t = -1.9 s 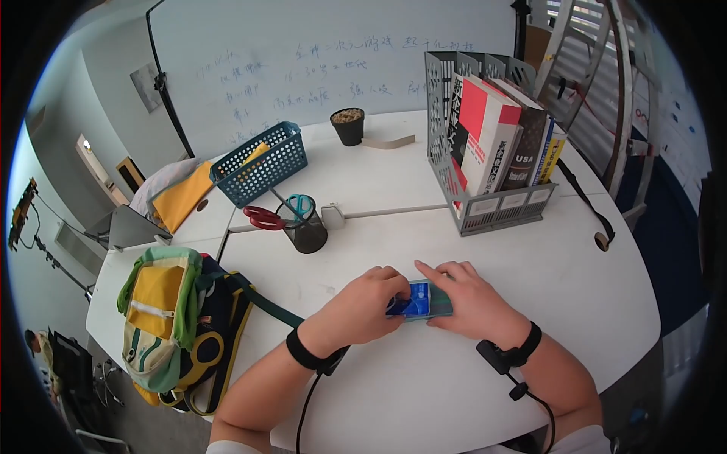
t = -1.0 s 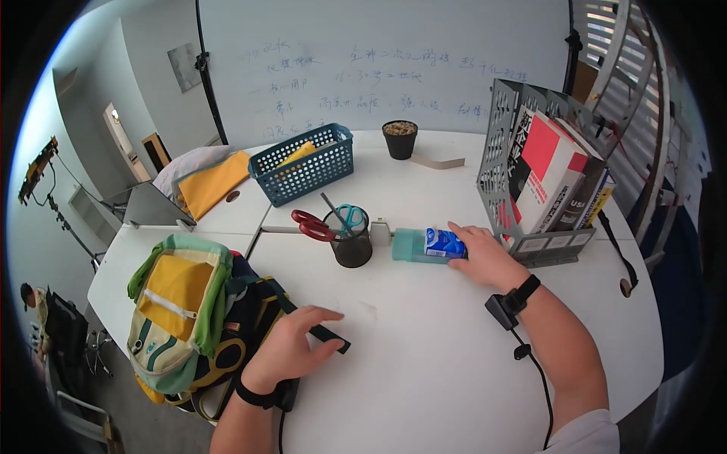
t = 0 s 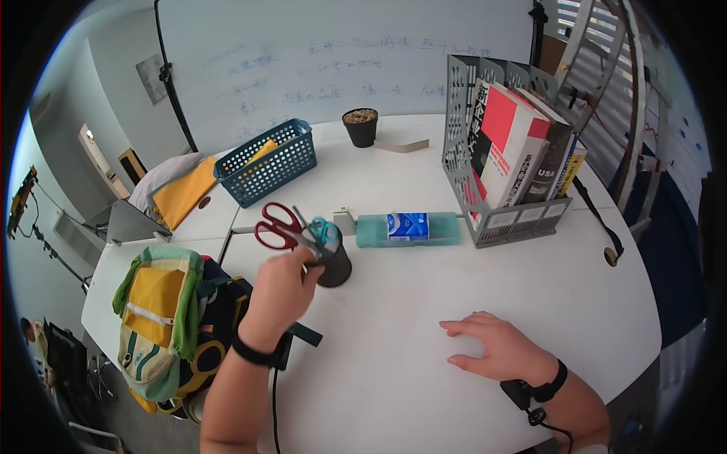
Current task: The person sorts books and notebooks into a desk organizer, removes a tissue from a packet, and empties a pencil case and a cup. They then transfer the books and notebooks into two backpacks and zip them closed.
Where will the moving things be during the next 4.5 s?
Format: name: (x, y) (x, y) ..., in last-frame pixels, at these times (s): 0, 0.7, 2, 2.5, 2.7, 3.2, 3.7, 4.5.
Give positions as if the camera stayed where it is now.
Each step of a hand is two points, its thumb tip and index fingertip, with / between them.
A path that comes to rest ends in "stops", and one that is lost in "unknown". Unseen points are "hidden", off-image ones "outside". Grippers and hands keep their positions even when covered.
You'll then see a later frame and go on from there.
black mesh pen cup: (329, 257) (422, 340) (485, 306) (472, 318) (466, 326) (461, 337) (446, 361) (454, 357)
red-handled scissors: (291, 234) (362, 337) (348, 335) (363, 343) (367, 350) (375, 362) (387, 368) (421, 405)
small blue-handled scissors: (324, 233) (392, 331) (380, 287) stops
gray pencil: (307, 225) (371, 319) (376, 327) stops
left hand: (319, 270)/(312, 264) (345, 365)/(341, 340) (334, 363)/(327, 352) (334, 366)/(336, 334) (335, 370)/(339, 343) (344, 378)/(351, 352) (366, 381)/(373, 361) (411, 410)/(427, 388)
right hand: (454, 363)/(445, 326) (429, 370)/(418, 315) (476, 345)/(485, 280) (477, 341)/(480, 292) (476, 348)/(474, 299) (468, 357)/(464, 310) (468, 371)/(443, 336) (461, 382)/(450, 326)

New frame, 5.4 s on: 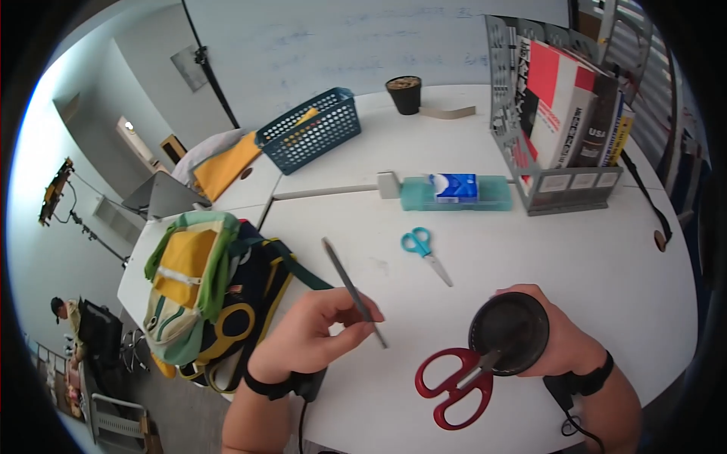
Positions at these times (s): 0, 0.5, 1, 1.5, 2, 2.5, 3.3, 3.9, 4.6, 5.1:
black mesh pen cup: (509, 333) (504, 338) (507, 335) (509, 333) (508, 333) (502, 339) (495, 343) (493, 346) (496, 349) (506, 346)
red-handled scissors: (466, 379) (458, 384) (461, 381) (471, 378) (467, 381) (459, 388) (448, 387) (443, 391) (450, 389) (437, 414)
small blue-handled scissors: (424, 250) (424, 250) (424, 250) (429, 262) (408, 264) (383, 300) (371, 307) (450, 332) (473, 338) hidden
gray pencil: (354, 293) (380, 309) (472, 332) (459, 341) (460, 341) (455, 345) (446, 348) (443, 355) (456, 356) hidden
left hand: (370, 329)/(375, 320) (425, 328)/(424, 310) (458, 350)/(472, 325) (403, 250)/(424, 239) (402, 286)/(389, 277) (360, 302)/(359, 295) (351, 328)/(335, 302) (402, 342)/(399, 334) (418, 347)/(404, 335) (451, 358)/(443, 338)

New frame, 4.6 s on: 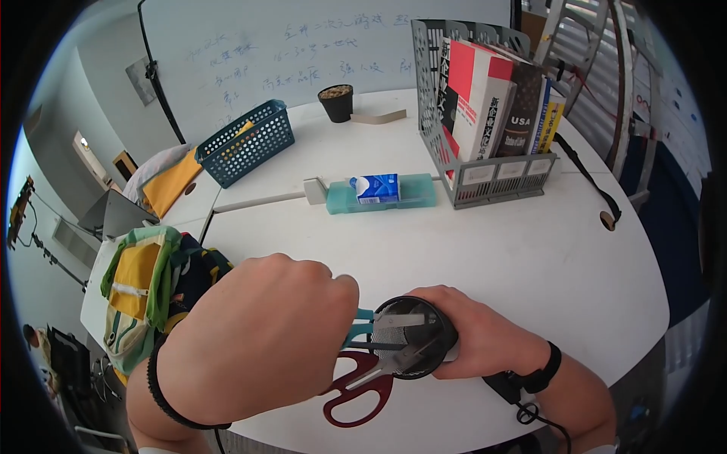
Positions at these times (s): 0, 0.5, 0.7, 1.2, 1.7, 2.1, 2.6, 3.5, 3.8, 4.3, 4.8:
black mesh pen cup: (415, 337) (424, 334) (428, 333) (429, 329) (434, 303) (426, 304) (285, 219) (283, 196) stops
red-handled scissors: (369, 378) (358, 403) (363, 404) (361, 407) (381, 295) (375, 309) (254, 222) (246, 186) stops
small blue-handled scissors: (369, 323) hidden hidden hidden (421, 292) (412, 312) (277, 203) (268, 187) stops
gray pencil: (374, 346) hidden hidden hidden (396, 262) (411, 263) (268, 183) (266, 167) stops
green and yellow backpack: (140, 293) (140, 293) (140, 293) (140, 293) (140, 293) (140, 293) (140, 293) (140, 293) (134, 292) (157, 290) (335, 309)
left hand: (323, 335)/(307, 323) (365, 347)/(353, 328) (373, 347)/(362, 328) (372, 348)/(373, 322) (337, 353)/(339, 294) (424, 357)/(421, 269) (291, 232)/(271, 206) (163, 333)/(145, 289) (142, 342)/(137, 339) (168, 333)/(155, 327) (393, 394)/(399, 378)
right hand: (433, 365)/(409, 297) (430, 367)/(410, 298) (429, 367)/(414, 295) (430, 367)/(416, 293) (423, 349)/(431, 275) (419, 354)/(425, 276) (432, 323)/(431, 263) (434, 320)/(426, 284) (436, 320)/(425, 288) (433, 320)/(424, 300) (446, 362)/(438, 353)

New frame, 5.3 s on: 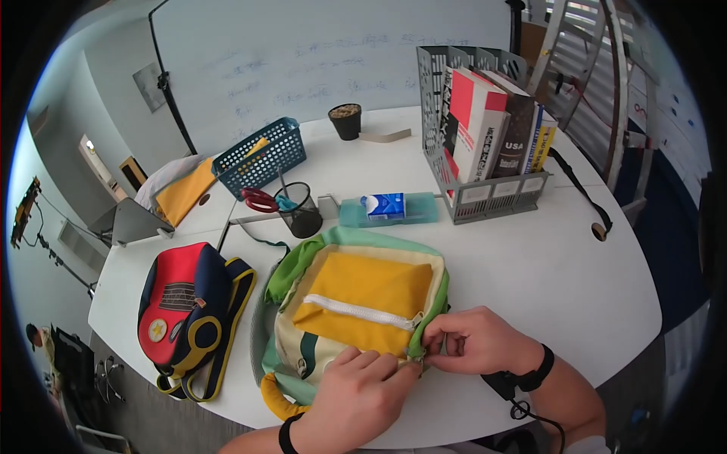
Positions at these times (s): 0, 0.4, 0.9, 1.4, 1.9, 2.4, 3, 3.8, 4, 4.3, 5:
green and yellow backpack: (357, 314) (359, 315) (353, 313) (361, 314) (361, 318) (377, 326) (362, 327) (362, 325) (365, 321) (364, 333) (364, 333)
stack of books with purple and blue covers: hidden hidden hidden hidden hidden (360, 365) (377, 338) (373, 352) (298, 388) (217, 252) (532, 284)
left hand: (409, 380)/(417, 375) (417, 379)/(412, 368) (401, 369)/(390, 369) (358, 404)/(350, 401) (348, 411)/(337, 406) (294, 353)/(288, 348) (345, 382)/(368, 324) (315, 363)/(335, 338) (201, 392)/(184, 353) (126, 344)/(110, 326) (223, 347)/(201, 290)
right hand: (432, 358)/(427, 346) (417, 366)/(426, 357) (414, 364)/(407, 347) (442, 347)/(434, 342) (388, 406)/(370, 386) (427, 360)/(425, 346) (396, 286)/(394, 270) (414, 307)/(409, 297) (409, 336)/(403, 326) (404, 398)/(375, 354) (571, 296)/(551, 270)

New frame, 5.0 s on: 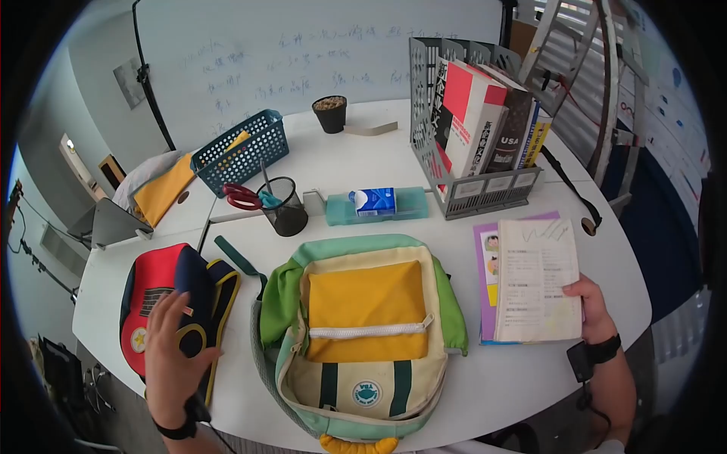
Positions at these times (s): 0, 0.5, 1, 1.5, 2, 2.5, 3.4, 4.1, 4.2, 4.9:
green and yellow backpack: (360, 335) (360, 335) (360, 335) (355, 337) (319, 346) (201, 361) (210, 355) (173, 346) stops
red and navy car backpack: (170, 312) (167, 311) (164, 315) (133, 313) (123, 313) (89, 266) (368, 335) (358, 345) (363, 343) (371, 356)
stack of books with purple and blue covers: (528, 279) (510, 279) (514, 290) (509, 298) stops
left hand: (211, 358)/(183, 298) (183, 368)/(159, 326) (157, 349)/(153, 340) (95, 336)/(100, 332) (79, 335)/(79, 324) unknown
right hand: (568, 291)/(547, 266) (559, 286)/(543, 241) (552, 290)/(552, 243) (434, 366)/(445, 291) (385, 373)/(384, 311) (258, 359)/(257, 319) (450, 313)/(442, 283) (473, 346)/(475, 337) (465, 357)/(471, 350) outside

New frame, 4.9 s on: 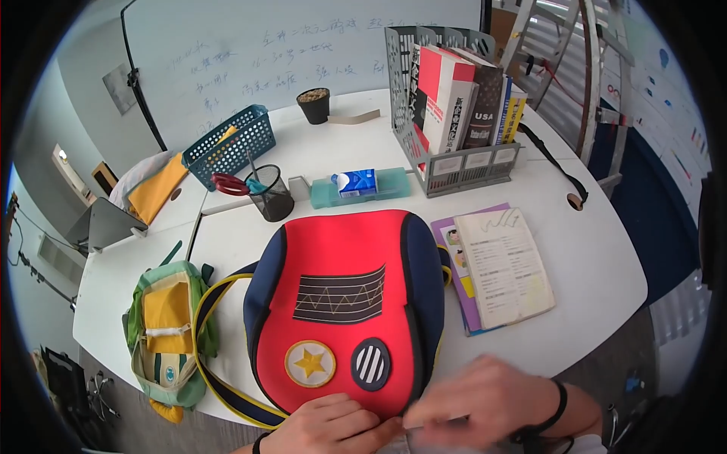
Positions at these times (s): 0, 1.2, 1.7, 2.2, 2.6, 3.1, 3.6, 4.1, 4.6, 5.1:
red and navy car backpack: (344, 314) (318, 316) (316, 309) (313, 289) (334, 280) (341, 289) (345, 295) (158, 305) (148, 304) (148, 304)
stack of books with purple and blue covers: (495, 269) (495, 269) (495, 269) (495, 269) (495, 269) (495, 269) (495, 269) (495, 269) (405, 292) (351, 286)
stack of books with highlighted top page: hidden (296, 341) (348, 333) (302, 347) (258, 359) (321, 297) (520, 238) (511, 262) (470, 280) (417, 294)
left hand: (392, 440)/(401, 420) (204, 281)/(202, 275) (323, 338)/(352, 300) (319, 316)/(339, 282) (176, 411)/(133, 339) (230, 385)/(192, 337) (282, 293)/(250, 295) (91, 302)/(96, 291) (166, 353)/(132, 309) (394, 308)/(346, 250)
right hand: (423, 443)/(408, 439) (389, 272)/(383, 252) (371, 270)/(365, 255) (377, 287)/(366, 269) (395, 286)/(381, 265) (515, 254)/(382, 246) (563, 238)/(534, 209) (536, 256)/(528, 253) (492, 280)/(489, 254) (442, 280)/(441, 268)

